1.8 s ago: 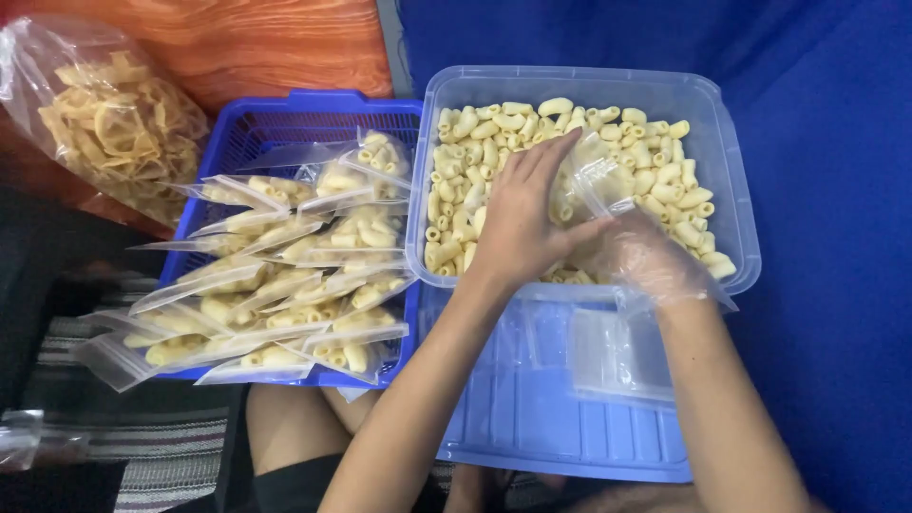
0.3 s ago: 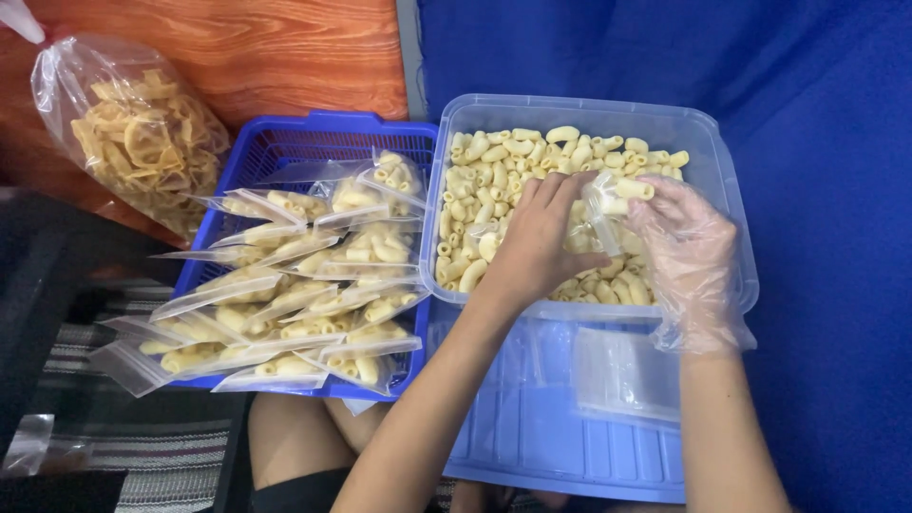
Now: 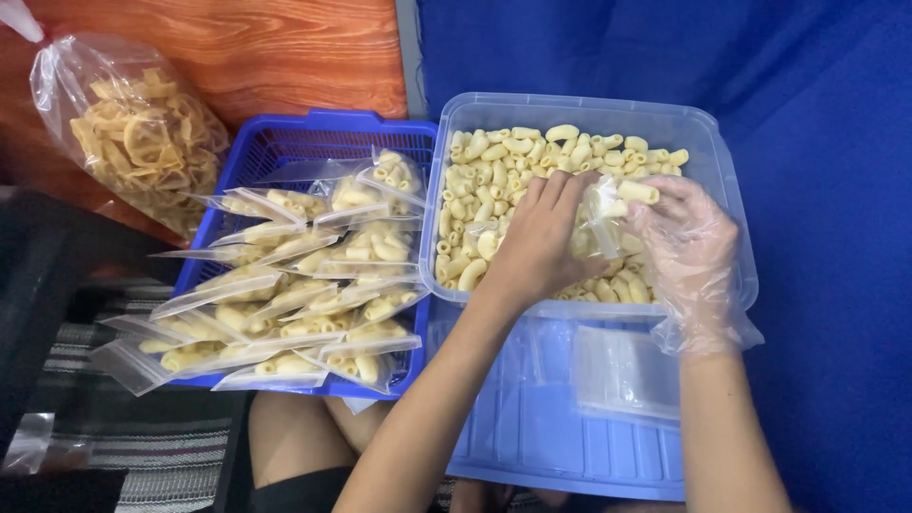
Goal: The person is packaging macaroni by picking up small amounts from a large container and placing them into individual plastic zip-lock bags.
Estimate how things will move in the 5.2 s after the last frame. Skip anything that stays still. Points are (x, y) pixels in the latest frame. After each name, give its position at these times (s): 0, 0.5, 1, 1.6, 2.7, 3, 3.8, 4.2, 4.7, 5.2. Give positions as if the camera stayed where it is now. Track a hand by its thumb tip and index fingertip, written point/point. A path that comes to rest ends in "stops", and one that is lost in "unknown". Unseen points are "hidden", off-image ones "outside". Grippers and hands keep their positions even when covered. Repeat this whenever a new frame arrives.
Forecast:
clear zip-lock bag of macaroni: (577, 221) (582, 221) (582, 223) (583, 219) (618, 176) (614, 180) (591, 205) (589, 205) (585, 216) (588, 229)
left hand: (602, 274)/(597, 178) (616, 256)/(597, 168) (612, 267)/(601, 166) (616, 263)/(601, 157) (585, 191)/(491, 133) (602, 211)/(520, 142) (600, 248)/(590, 154) (621, 250)/(591, 151) (597, 206)/(588, 179) (601, 210)/(604, 202)
right hand: (636, 200)/(655, 172) (639, 199)/(646, 185) (622, 201)/(630, 205) (607, 227)/(606, 216) (684, 178)/(669, 184) (652, 184)/(640, 217) (594, 214)/(614, 210) (604, 218)/(633, 184) (609, 217)/(637, 179) (609, 214)/(609, 207)

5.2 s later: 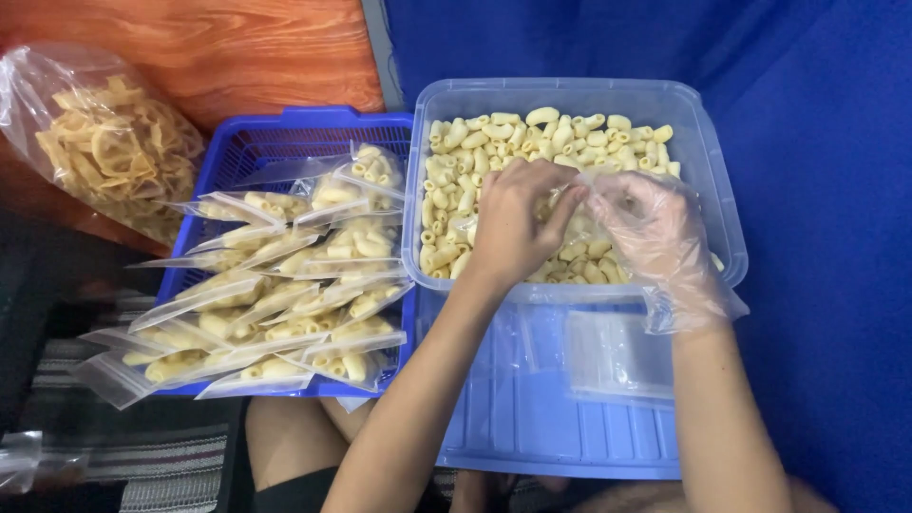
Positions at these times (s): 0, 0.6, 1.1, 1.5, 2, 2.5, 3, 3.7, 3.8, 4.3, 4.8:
clear zip-lock bag of macaroni: (570, 214) (568, 211) (566, 216) (560, 217) (566, 219) (564, 216) (563, 205) (581, 185) (573, 174) (541, 185) (388, 234)
left hand: (582, 193)/(584, 184) (562, 171)/(560, 178) (566, 183)/(561, 191) (588, 196)/(575, 190) (569, 192)/(571, 207) (555, 174)/(552, 210) (592, 220)/(567, 153) (599, 232)/(574, 159) (595, 218)/(570, 164) (548, 184)/(533, 153) (318, 230)/(303, 245)
right hand: (590, 197)/(591, 190) (582, 210)/(580, 206) (587, 204)/(579, 200) (581, 203)/(579, 204) (581, 203)/(586, 205) (573, 205)/(591, 214) (602, 182)/(603, 186) (638, 165)/(628, 180) (610, 180)/(617, 159) (574, 215)/(568, 190) (552, 227)/(551, 223)

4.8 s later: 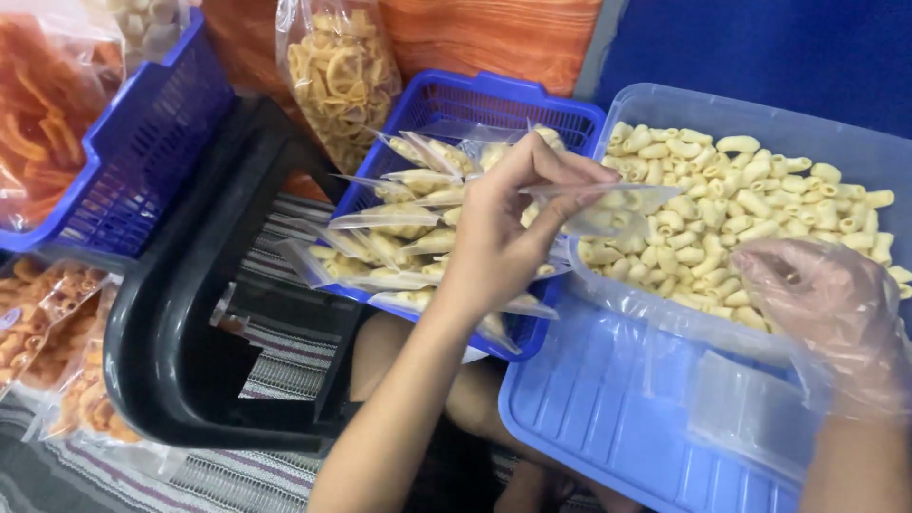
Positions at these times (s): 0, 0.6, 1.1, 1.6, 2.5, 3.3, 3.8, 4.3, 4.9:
clear zip-lock bag of macaroni: (598, 214) (517, 192) (531, 174) (531, 192) stops
clear zip-lock bag: (641, 356) (641, 356) (641, 356) (641, 356) (666, 340) (771, 179) (744, 206) (732, 210) (732, 219)
left hand: (591, 189)/(572, 199) (491, 197)/(480, 201) (479, 219)/(514, 204) (598, 348)/(606, 329) (681, 343)/(702, 336) (809, 195)/(852, 140) (811, 260)/(812, 161) (780, 258)/(804, 166) (771, 265)/(803, 177)
right hand: (747, 257)/(745, 252) (729, 276)/(725, 279) (767, 306)/(728, 293) (699, 282)/(721, 283) (741, 249)/(738, 244) (877, 217)/(821, 184) (787, 269)/(782, 235) (797, 274)/(786, 227) (800, 291)/(765, 238)

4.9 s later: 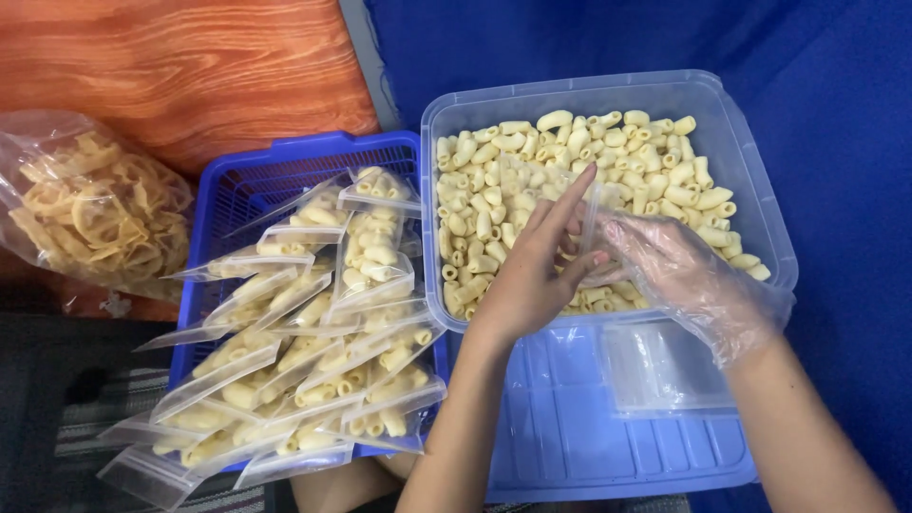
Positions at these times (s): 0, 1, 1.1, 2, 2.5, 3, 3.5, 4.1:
clear zip-lock bag: (563, 207) (557, 204) (554, 201) (572, 212) (578, 211) (567, 208) (549, 200) (535, 225)
left hand: (603, 257)/(592, 166) (582, 255)/(585, 210) (587, 256)/(593, 220) (605, 275)/(628, 188) (617, 252)/(630, 180) (606, 246)/(613, 169) (588, 228)/(632, 186) (586, 241)/(618, 201)
right hand: (643, 254)/(593, 221) (572, 249)/(572, 242) (584, 242)/(594, 246) (632, 214)/(628, 226) (636, 207)/(626, 197) (621, 206)/(645, 209) (598, 285)/(591, 256) (591, 289)/(589, 232)

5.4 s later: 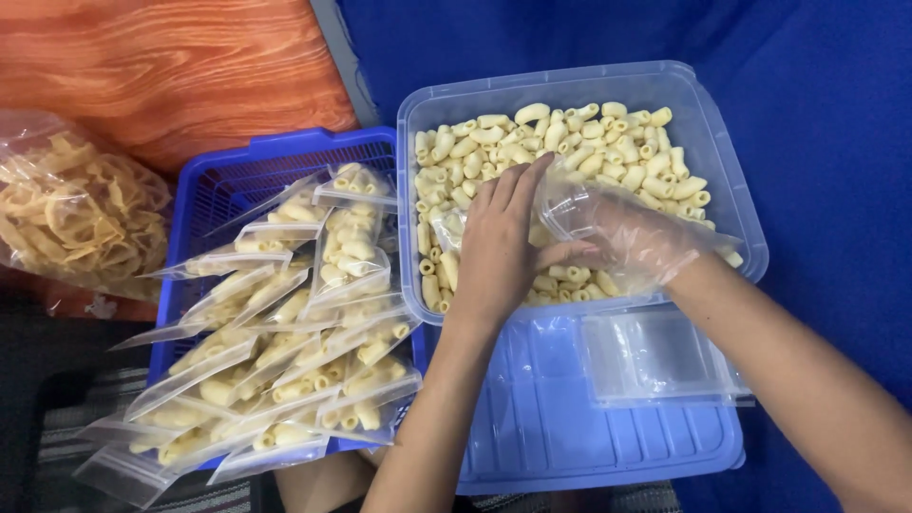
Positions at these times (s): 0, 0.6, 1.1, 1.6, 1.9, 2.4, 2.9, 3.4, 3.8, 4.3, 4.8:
clear zip-lock bag: (513, 224) (512, 222) (518, 232) (508, 221) (510, 224) (513, 227) (516, 229) (512, 229) (514, 230) (508, 237) (549, 212)
handful of macaroni: hidden (608, 146) (588, 163) (593, 190) (600, 198) (605, 196) (603, 190) (607, 191) (572, 196) hidden hidden
left hand: (597, 257)/(551, 156) (594, 241)/(538, 157) (592, 265)/(545, 172) (583, 247)/(520, 161) (584, 257)/(528, 169) (583, 261)/(548, 177) (586, 266)/(545, 176) (589, 268)/(540, 175) (588, 266)/(538, 173) (595, 274)/(560, 173) (593, 255)/(556, 137)
right hand: (560, 237)/(548, 209) (602, 180)/(612, 146) (572, 207)/(572, 188) (574, 207)/(572, 189) (574, 209)/(565, 188) (576, 213)/(571, 183) (596, 188)/(572, 172) (575, 215)/(571, 178) (581, 212)/(563, 168) (584, 227)/(577, 238) (567, 236)/(560, 175)

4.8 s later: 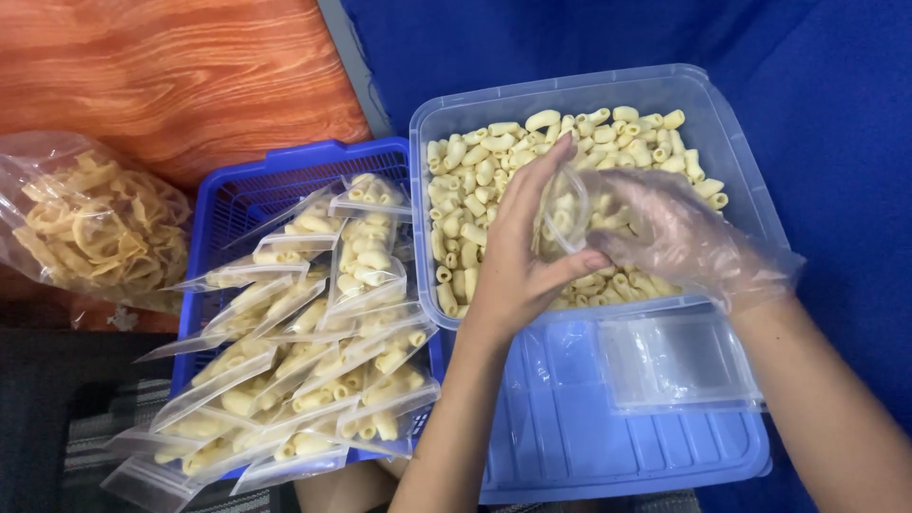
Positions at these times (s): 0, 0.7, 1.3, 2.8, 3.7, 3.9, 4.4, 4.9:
clear zip-lock bag: (561, 217) (594, 192) (593, 199) (589, 197) (625, 169) (624, 173) (665, 161) (660, 158)
handful of macaroni: hidden hidden hidden hidden (608, 204) (607, 213) (631, 198) (625, 196)
left hand: (608, 259)/(568, 141) (607, 203)/(594, 109) (630, 196)/(587, 120) (601, 177)/(593, 176) (595, 187)/(600, 179) (599, 195)/(603, 186) (624, 227)/(593, 196) (618, 225)/(609, 229)
right hand: (580, 240)/(571, 178) (554, 285)/(576, 138) (558, 282)/(563, 168) (594, 192)/(599, 194) (607, 173)/(628, 152) (607, 189)/(617, 165) (673, 136)/(671, 134) (667, 142)/(675, 128)

